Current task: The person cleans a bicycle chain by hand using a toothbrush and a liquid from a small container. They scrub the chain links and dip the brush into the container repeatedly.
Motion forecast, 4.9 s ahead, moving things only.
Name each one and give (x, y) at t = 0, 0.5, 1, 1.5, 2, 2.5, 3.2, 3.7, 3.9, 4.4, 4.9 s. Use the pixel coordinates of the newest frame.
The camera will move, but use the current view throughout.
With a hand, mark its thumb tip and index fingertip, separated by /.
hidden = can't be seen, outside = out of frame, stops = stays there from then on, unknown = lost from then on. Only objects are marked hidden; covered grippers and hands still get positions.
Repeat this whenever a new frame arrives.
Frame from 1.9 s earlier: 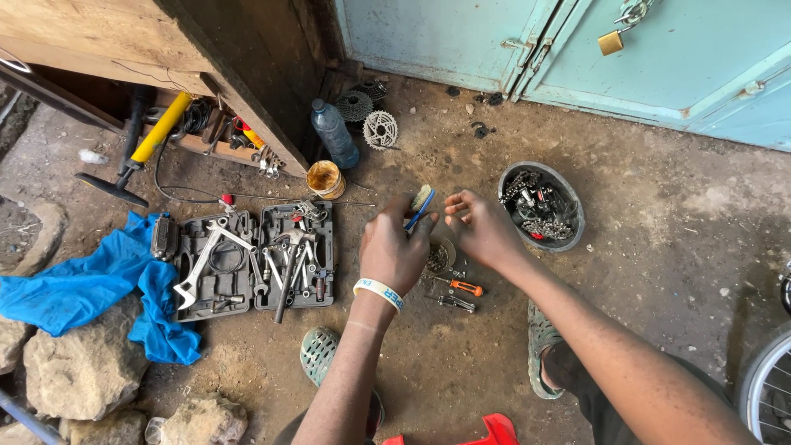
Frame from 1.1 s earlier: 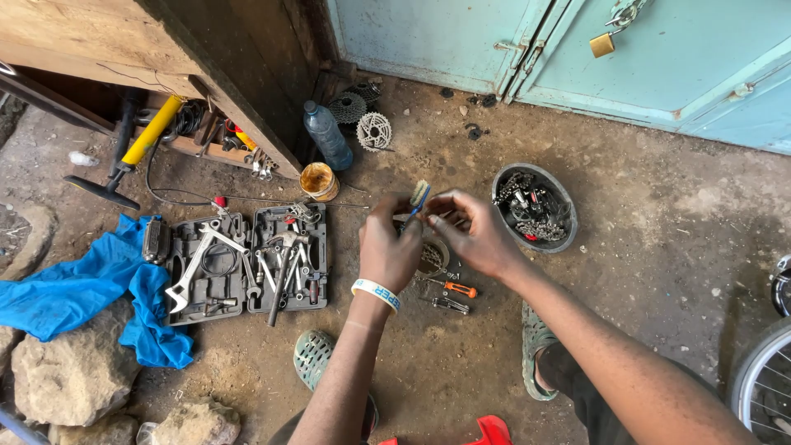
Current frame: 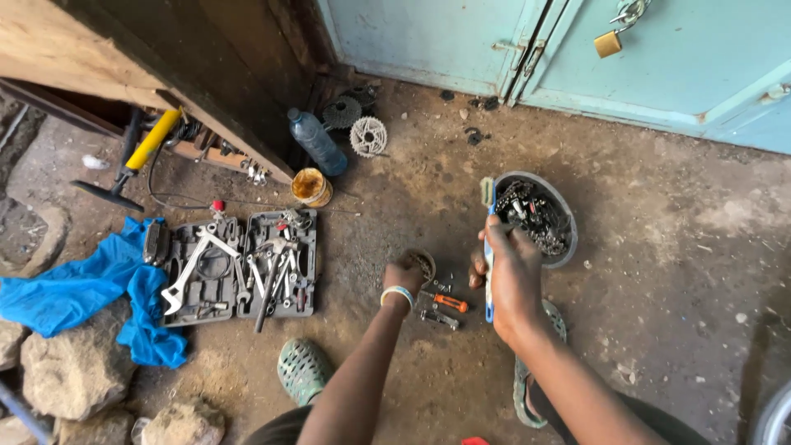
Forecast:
blue and white toothbrush: (489, 250) (519, 240) (504, 237) (498, 232) (508, 230) (507, 228) (513, 225) (524, 223) stops
small round container: (419, 267) (419, 267) (419, 267) (419, 267) (419, 267) (419, 267) (419, 267) (419, 267) (416, 270) (414, 272) (421, 283)
left hand: (415, 264)/(417, 266) (418, 273)/(419, 270) (411, 282)/(410, 277) (417, 276)/(413, 282) (419, 283)/(412, 276) (421, 277)/(411, 276) (423, 276)/(409, 275) (423, 267)/(410, 260) (413, 274)/(410, 262) (412, 272)/(403, 260) (413, 280)/(410, 278)
right hand: (490, 217)/(483, 238) (523, 208)/(515, 232) (508, 205)/(497, 230) (501, 202)/(492, 225) (511, 200)/(502, 224) (510, 197)/(503, 220) (518, 195)/(507, 217) (529, 192)/(519, 215) (529, 189)/(520, 214) (521, 189)/(513, 213) (522, 190)/(516, 213)

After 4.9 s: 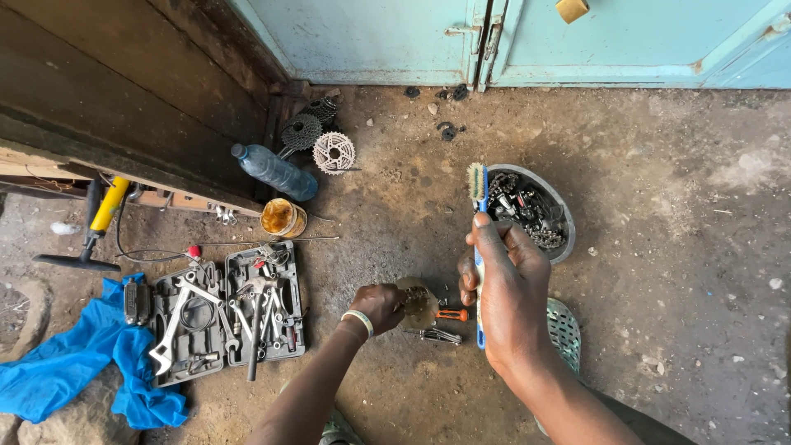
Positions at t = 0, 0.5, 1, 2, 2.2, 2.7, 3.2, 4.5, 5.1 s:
left hand: (402, 304)/(399, 302) (395, 292)/(404, 275) (398, 289)/(402, 276) (412, 293)/(405, 297) (417, 289)/(409, 296) (414, 298)/(405, 294) (409, 301)/(405, 285) (417, 304)/(412, 297) (386, 291)/(396, 291)

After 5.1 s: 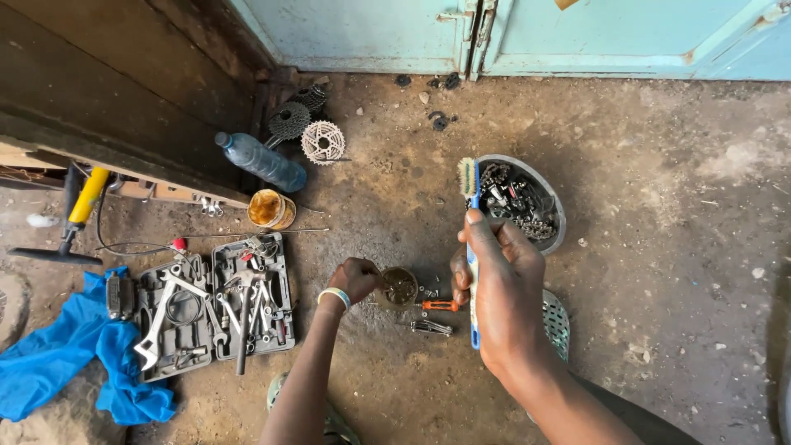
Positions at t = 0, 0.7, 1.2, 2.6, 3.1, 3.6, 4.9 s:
blue and white toothbrush: (472, 253) (474, 251) (471, 252) (466, 223) (482, 218) (492, 222) (483, 228)
left hand: (375, 283)/(385, 284) (384, 288)/(384, 283) (408, 285)/(401, 291) (398, 289)/(392, 282) (396, 294)/(389, 294) (414, 299)/(403, 292) (406, 307)/(396, 283)
right hand: (472, 214)/(465, 243) (472, 211)/(464, 239) (473, 214)/(467, 242) (464, 183)/(454, 209) (482, 176)/(471, 204) (493, 180)/(484, 209) (488, 192)/(480, 219)

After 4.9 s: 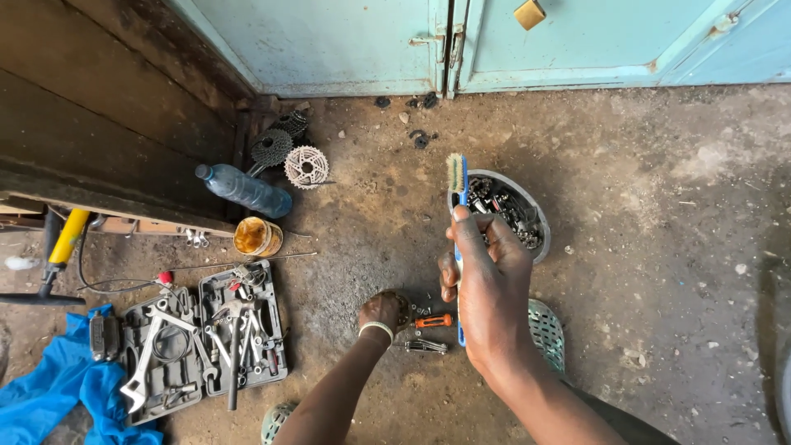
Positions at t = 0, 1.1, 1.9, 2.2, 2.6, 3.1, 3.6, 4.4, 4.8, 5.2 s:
blue and white toothbrush: (459, 250) (451, 241) (473, 252) (464, 248) (468, 243) (476, 248) (433, 238) (392, 327) (382, 316) (400, 310)
bicycle chain: hidden (394, 311) (390, 311) (393, 314) (398, 317) (402, 312) (398, 323) (333, 363) (341, 337) (341, 329)
left hand: (399, 327)/(387, 304) (379, 316)/(379, 313) (389, 317)/(383, 311) (406, 305)/(402, 309) (387, 294)/(379, 290) (386, 303)/(387, 308) (382, 337)/(380, 333) (320, 366)/(323, 359) (275, 384)/(286, 374) (266, 383)/(278, 367)
right hand: (461, 214)/(455, 241) (447, 237)/(439, 254) (474, 209)/(462, 236) (468, 212)/(453, 238) (473, 219)/(465, 245) (483, 212)/(473, 235) (415, 241)/(413, 261) (401, 333)/(404, 326) (392, 315)/(392, 317) (408, 310)/(408, 309)

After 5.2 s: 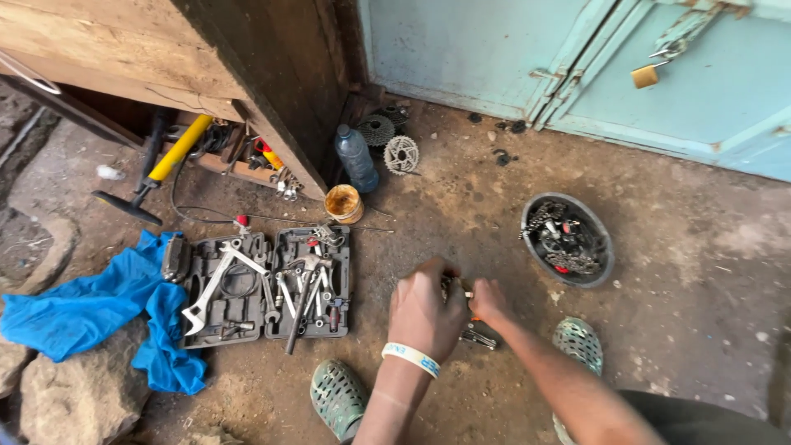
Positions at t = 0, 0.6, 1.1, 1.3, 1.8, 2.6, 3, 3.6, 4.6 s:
blue and white toothbrush: (468, 294) (513, 259) (535, 240) (548, 243) (610, 202) (534, 238) (528, 231) (610, 197) (651, 193)
bicycle chain: (446, 287) (488, 273) (495, 252) (483, 262) (530, 256) (503, 269) (498, 272) (516, 239) (512, 255)
left hand: (455, 287)/(457, 281) (512, 281)/(511, 274) (452, 236)/(449, 241) (458, 282)/(459, 287) (487, 283)/(482, 285) (514, 256)/(492, 262) (510, 256)/(484, 267) (483, 285)/(464, 275) (458, 245)/(446, 247)
right hand: (477, 296)/(476, 296) (492, 293)/(498, 295) (498, 261)/(499, 258) (507, 266)/(507, 265) (565, 220)/(565, 227) (513, 274)/(505, 257) (495, 268)/(494, 253) (559, 216)/(560, 206) (601, 201)/(604, 197)

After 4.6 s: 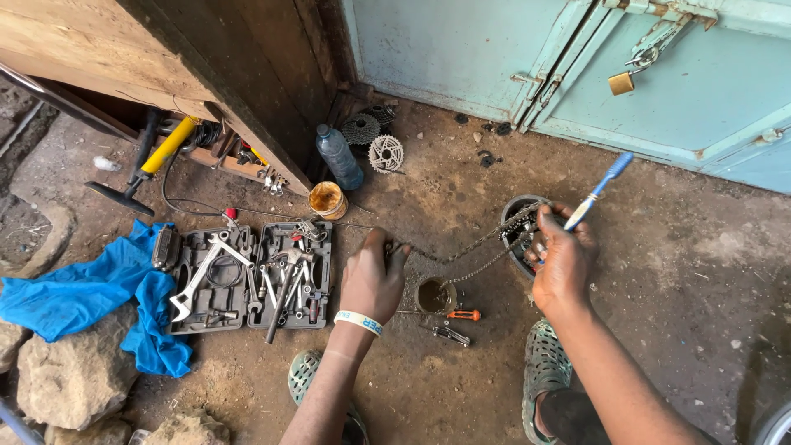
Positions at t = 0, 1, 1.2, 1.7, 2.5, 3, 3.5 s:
blue and white toothbrush: (587, 204) (456, 251) (462, 263) (475, 231) (480, 237) (471, 248) (484, 234)
bicycle chain: (457, 258) (416, 268) (420, 271) (439, 259) (440, 259) (426, 262) (437, 263)
left hand: (406, 248)/(397, 249) (390, 211)/(400, 203) (403, 215)/(412, 211) (457, 248)/(456, 248) (449, 241)/(442, 241) (437, 256)/(434, 257) (462, 262)/(445, 271)
right hand: (541, 210)/(547, 206) (438, 284)/(443, 273) (441, 289)/(446, 285) (436, 253)/(440, 248) (442, 265)/(445, 256) (448, 274)/(447, 264) (455, 262)/(450, 254)

